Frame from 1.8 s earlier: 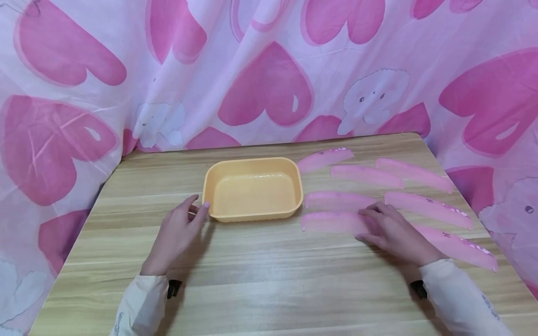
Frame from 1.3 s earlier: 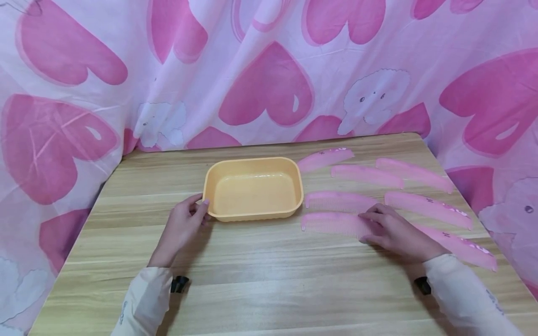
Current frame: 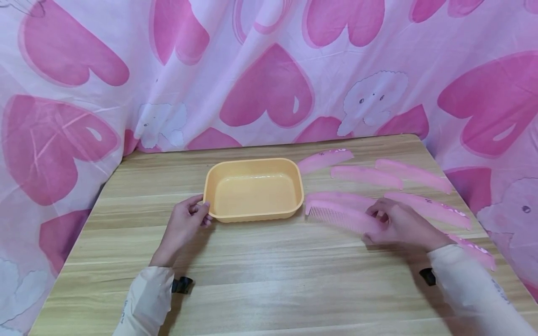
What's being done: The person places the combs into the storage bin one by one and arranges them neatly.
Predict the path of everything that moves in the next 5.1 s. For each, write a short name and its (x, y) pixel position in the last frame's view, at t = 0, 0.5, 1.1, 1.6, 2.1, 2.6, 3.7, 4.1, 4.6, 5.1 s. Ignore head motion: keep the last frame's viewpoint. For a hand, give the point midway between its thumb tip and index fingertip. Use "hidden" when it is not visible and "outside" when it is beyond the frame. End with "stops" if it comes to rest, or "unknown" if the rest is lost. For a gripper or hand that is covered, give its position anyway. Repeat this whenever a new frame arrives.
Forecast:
plain pink comb: (345, 217) (344, 198) (310, 174) (274, 173) (258, 182) (255, 192) (255, 197) stops
right hand: (369, 228) (368, 207) (334, 180) (296, 178) (280, 183) (274, 194) (276, 184) (309, 174) (346, 185) (358, 200)

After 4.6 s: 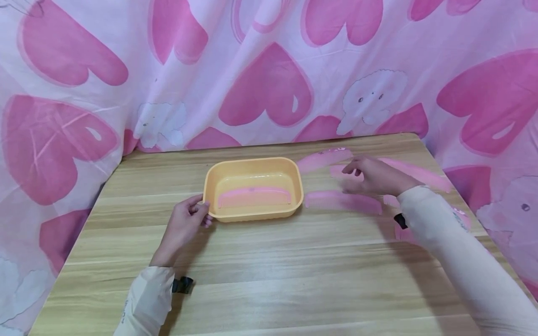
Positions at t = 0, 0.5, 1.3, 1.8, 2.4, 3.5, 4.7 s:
plain pink comb: (342, 202) (341, 201) (340, 200) (342, 183) (308, 164) (252, 185) (256, 196)
right hand: (345, 184) (357, 199) (359, 205) (362, 189) (326, 171) (269, 188) (270, 191)

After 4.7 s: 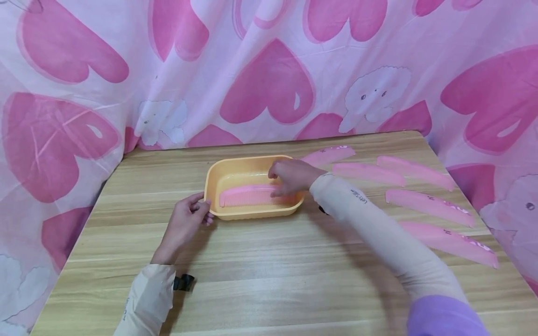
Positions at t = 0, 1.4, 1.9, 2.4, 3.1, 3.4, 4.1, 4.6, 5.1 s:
plain pink comb: (369, 173) (369, 173) (369, 172) (367, 171) (366, 172) (363, 172) (350, 154) (319, 150) (284, 155)
right hand: (272, 190) (366, 164) (379, 175) (380, 177) (378, 180) (375, 181) (365, 163) (336, 157) (303, 160)

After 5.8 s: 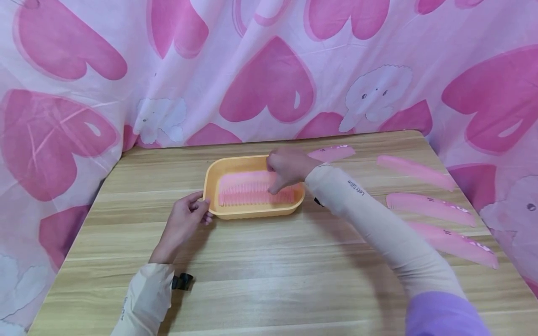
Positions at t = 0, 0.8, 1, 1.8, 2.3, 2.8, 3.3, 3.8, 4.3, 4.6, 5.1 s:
plain pink comb: (256, 182) (255, 193) (255, 193) (260, 192) stops
pink comb with flower print: (329, 154) (329, 154) (329, 154) (329, 154) (325, 155) (323, 156) (324, 161) (329, 167) (333, 166) (330, 155) (303, 150)
right hand: (274, 184) (270, 198) (270, 194) (312, 154) (334, 154) (331, 156) (339, 165) (343, 175) (346, 173) (345, 165) (321, 159)

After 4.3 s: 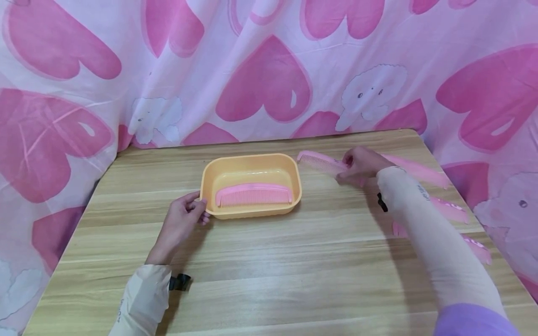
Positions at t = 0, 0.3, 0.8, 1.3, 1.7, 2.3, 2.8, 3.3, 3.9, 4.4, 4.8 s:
orange plastic storage bin: (251, 186) (251, 186) (260, 185) (268, 183) stops
pink comb with flower print: (330, 165) (327, 154) (300, 150) (271, 169) (267, 185) (268, 190) stops
pink comb with flower print: (449, 210) (449, 210) (449, 210) (449, 210) (449, 210) (449, 210) (449, 210) (449, 210) (428, 205) (425, 204) (411, 194)
left hand: (203, 197) (204, 197) (213, 196) (222, 195) stops
right hand: (342, 172) (342, 164) (318, 159) (289, 173) (281, 189) (282, 192) (328, 171) (401, 178) (433, 208) (431, 211) (420, 200)

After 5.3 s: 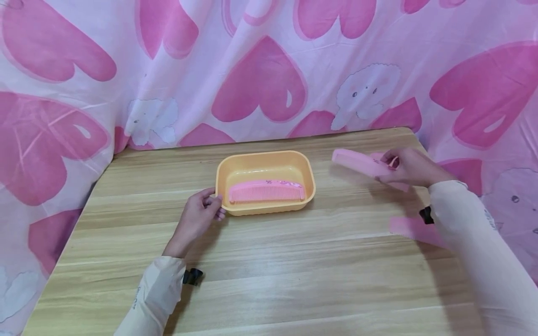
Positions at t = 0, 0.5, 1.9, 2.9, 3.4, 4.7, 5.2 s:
pink comb with flower print: (369, 166) (324, 151) (265, 189) stops
pink comb with flower print: (419, 231) (419, 231) (419, 231) (419, 231) (419, 231) (431, 233) (406, 217)
right hand: (382, 173) (339, 158) (278, 192) (320, 175) (392, 187) (445, 241) (421, 224)

